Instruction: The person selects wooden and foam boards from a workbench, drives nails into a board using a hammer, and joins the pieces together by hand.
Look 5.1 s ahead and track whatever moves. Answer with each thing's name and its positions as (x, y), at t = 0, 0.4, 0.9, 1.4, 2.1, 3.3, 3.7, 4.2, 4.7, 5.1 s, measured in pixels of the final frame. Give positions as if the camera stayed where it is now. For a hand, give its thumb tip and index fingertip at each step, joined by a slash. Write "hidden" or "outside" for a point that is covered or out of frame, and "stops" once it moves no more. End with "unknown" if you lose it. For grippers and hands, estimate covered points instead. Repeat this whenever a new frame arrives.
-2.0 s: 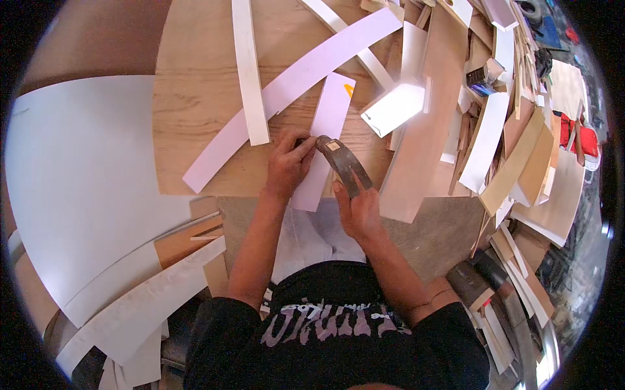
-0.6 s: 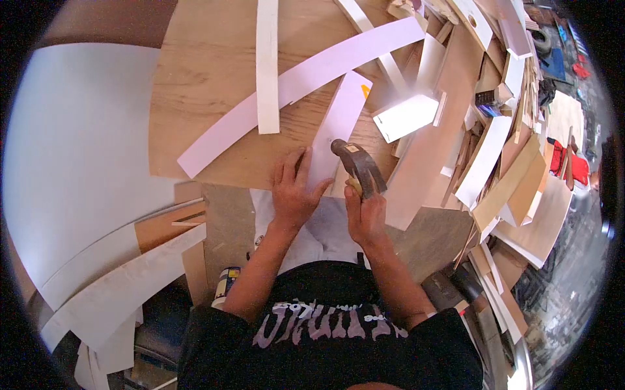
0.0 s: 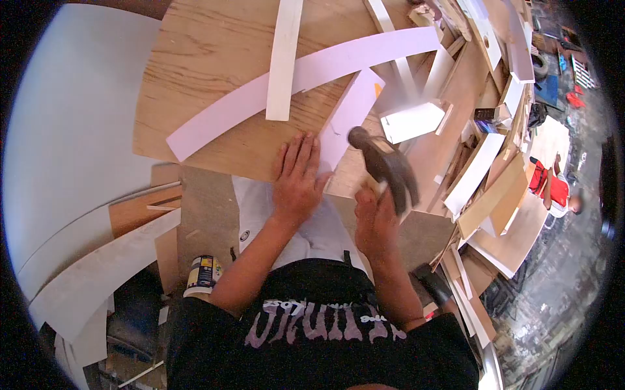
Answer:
claw hammer with wooden handle: (384, 175) (366, 169) (375, 180) (361, 176) (352, 164) (428, 198) (429, 173) (428, 191) stops
short lilac board with yellow mark: (344, 122) (343, 122) (344, 124) (348, 119) (347, 115) (357, 110) (360, 119) stops
left hand: (328, 174)/(315, 140) (327, 173)/(314, 138) (329, 175)/(315, 139) (332, 175)/(314, 134) (317, 168)/(304, 135) (370, 178)/(356, 134) (456, 170)/(457, 153) (497, 146)/(508, 134) (484, 132)/(497, 118) (500, 144)/(508, 126)
right hand: (363, 187)/(362, 177) (345, 188)/(351, 178) (355, 197)/(357, 188) (350, 188)/(360, 170) (356, 179)/(353, 145) (420, 210)/(434, 197) (419, 192)/(428, 182) (507, 144)/(507, 143) (495, 120)/(492, 121) (510, 134)/(509, 132)

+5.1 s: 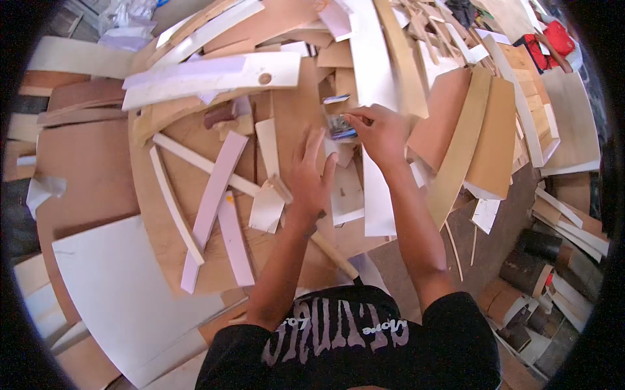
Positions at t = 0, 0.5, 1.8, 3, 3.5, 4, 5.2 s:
claw hammer with wooden handle: (329, 252) (329, 252) (265, 265) (245, 259) (261, 260) (257, 259) (250, 256)
small steel nail: (344, 116) hidden (239, 240) stops
left hand: (334, 155)/(321, 129) (248, 266)/(247, 261) (238, 242)/(235, 238) (237, 245)/(233, 240) (238, 245)/(228, 231) (238, 244)/(232, 236) (247, 248)/(223, 225)
right hand: (351, 120)/(353, 116) (274, 266)/(275, 260) (258, 274)/(261, 267) (239, 266)/(240, 262) (248, 268)/(254, 264) (245, 264)/(252, 259) (242, 261)/(246, 258)

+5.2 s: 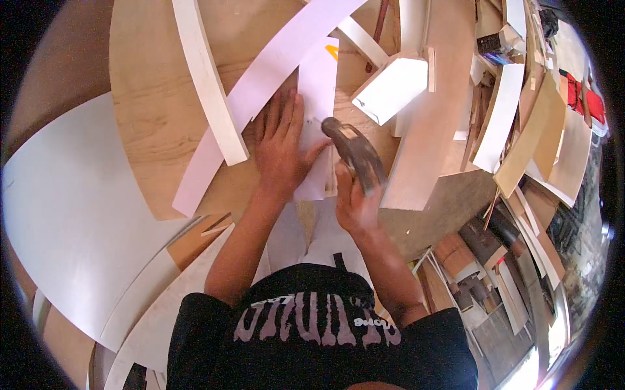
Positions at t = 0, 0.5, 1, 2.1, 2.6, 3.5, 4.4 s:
claw hammer with wooden handle: (354, 158) (345, 161) (381, 191) (364, 187) (334, 152) (349, 172) (374, 175)
short lilac board with yellow mark: (315, 118) (315, 118) (316, 111) (314, 127) (307, 125) (312, 126) (333, 142)
left hand: (326, 141)/(298, 93) (323, 158)/(281, 111) (326, 159)/(293, 117) (311, 179)/(277, 147) (308, 176)/(279, 145) (308, 177)/(280, 146) (318, 198)/(297, 162)
right hand: (341, 164)/(340, 159) (330, 178)/(332, 169) (367, 200)/(368, 196) (355, 194)/(360, 177) (314, 163)/(324, 149) (332, 177)/(334, 153) (362, 183)/(360, 182)

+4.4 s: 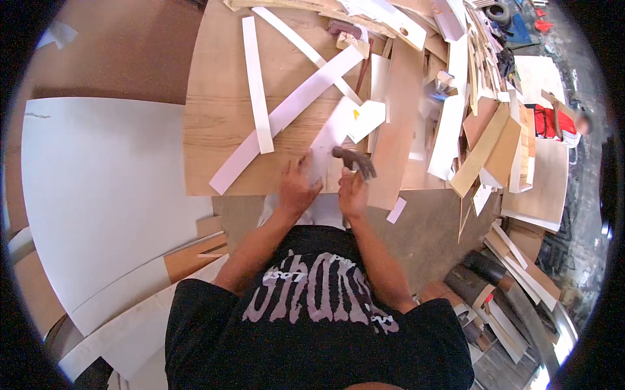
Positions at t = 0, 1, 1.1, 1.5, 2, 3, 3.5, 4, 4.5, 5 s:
claw hammer with wooden handle: (353, 166) (339, 153) (338, 155) (347, 170) stops
short lilac board with yellow mark: (328, 141) (314, 156) (314, 161) (312, 144) (324, 152) (466, 144) (545, 123) (450, 120) (414, 120) (397, 129)
thick white wooden strip: (256, 85) (256, 85) (256, 85) (256, 85) (256, 85) (353, 122) (408, 119) (395, 135) (382, 131) (368, 134)
left hand: (317, 180)/(308, 150) (317, 208)/(301, 183) (319, 211)/(300, 186) (316, 190)/(298, 159) (285, 171)/(291, 148) (377, 160)/(387, 100) (440, 170)/(454, 117) (416, 186)/(427, 124) (385, 183)/(389, 124) (376, 180)/(379, 125)
right hand: (345, 168)/(344, 174) (343, 165)/(340, 160) (341, 164)/(338, 158) (319, 172)/(312, 150) (321, 164)/(332, 146) (474, 176)/(461, 142) (549, 224)/(513, 120) (481, 216)/(453, 101) (451, 205)/(416, 110) (433, 209)/(408, 105)

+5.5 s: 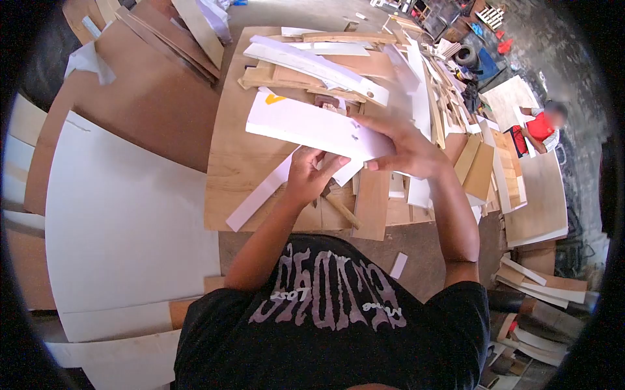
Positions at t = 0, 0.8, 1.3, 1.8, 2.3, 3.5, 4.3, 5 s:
claw hammer with wooden handle: (337, 205) (337, 205) (337, 205) (337, 205) (337, 205) (337, 205) (342, 198) (367, 179)
short lilac board with yellow mark: (337, 135) (341, 132) (337, 129) (330, 127) (328, 118) (346, 126) (361, 129) (362, 137)
thick white wooden strip: (322, 164) (319, 165) (314, 182) (310, 183) (312, 179) (339, 166) (350, 164) (353, 173)
small steel nail: (353, 136) (350, 134) (347, 132) (342, 129) (341, 120) (346, 124) (344, 127) (347, 137)
small steel nail: (355, 125) (354, 120) (351, 119) (346, 115) (344, 108) (349, 114) (347, 114) (349, 123)
left hand: (346, 159)/(344, 145) (342, 156)/(339, 142) (334, 155)/(330, 141) (334, 154)/(329, 135) (337, 139)/(335, 129) (328, 147)/(324, 103) (328, 151)/(327, 110) (331, 162)/(330, 118)
right hand: (369, 170)/(354, 117) (370, 167)/(354, 112) (364, 166)/(347, 109) (361, 161)/(338, 104) (357, 151)/(341, 99) (367, 152)/(351, 99) (344, 197)/(350, 189) (339, 176)/(351, 148)

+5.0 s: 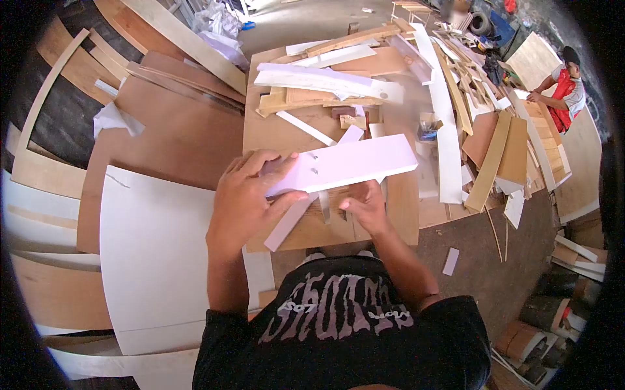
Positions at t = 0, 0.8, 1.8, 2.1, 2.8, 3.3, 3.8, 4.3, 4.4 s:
claw hammer with wooden handle: (347, 209) (347, 209) (347, 209) (347, 209) (356, 215) (192, 164) (193, 174) (180, 176) (179, 158)
short lilac board with yellow mark: (330, 167) (324, 169) (309, 163) (314, 161) (306, 161) (297, 178) (287, 179) (291, 182) (305, 179)
thick white wooden strip: (324, 205) (321, 205) (312, 202) (309, 197) (299, 198) (290, 209) stops
small steel nail: (314, 171) (311, 172) (297, 164) (297, 162) (292, 164) (290, 175) (295, 176) (301, 178) (302, 178)
small steel nail: (313, 157) (311, 158) (297, 152) (298, 150) (292, 152) hidden hidden hidden hidden
left hand: (302, 198)/(294, 158) (300, 199)/(289, 160) (285, 192)/(277, 155) (287, 188)/(280, 150) (282, 192)/(273, 153) (276, 198)/(270, 161) (280, 203)/(275, 164) (281, 204)/(277, 163) (284, 205)/(281, 165)
right hand: (333, 200)/(345, 169) (316, 188)/(331, 159) (310, 186)/(329, 152) (360, 196)/(368, 183) (372, 223)/(369, 215) (299, 167)/(329, 158) (311, 177)/(341, 169) (312, 184)/(345, 182) (310, 170)/(350, 174)

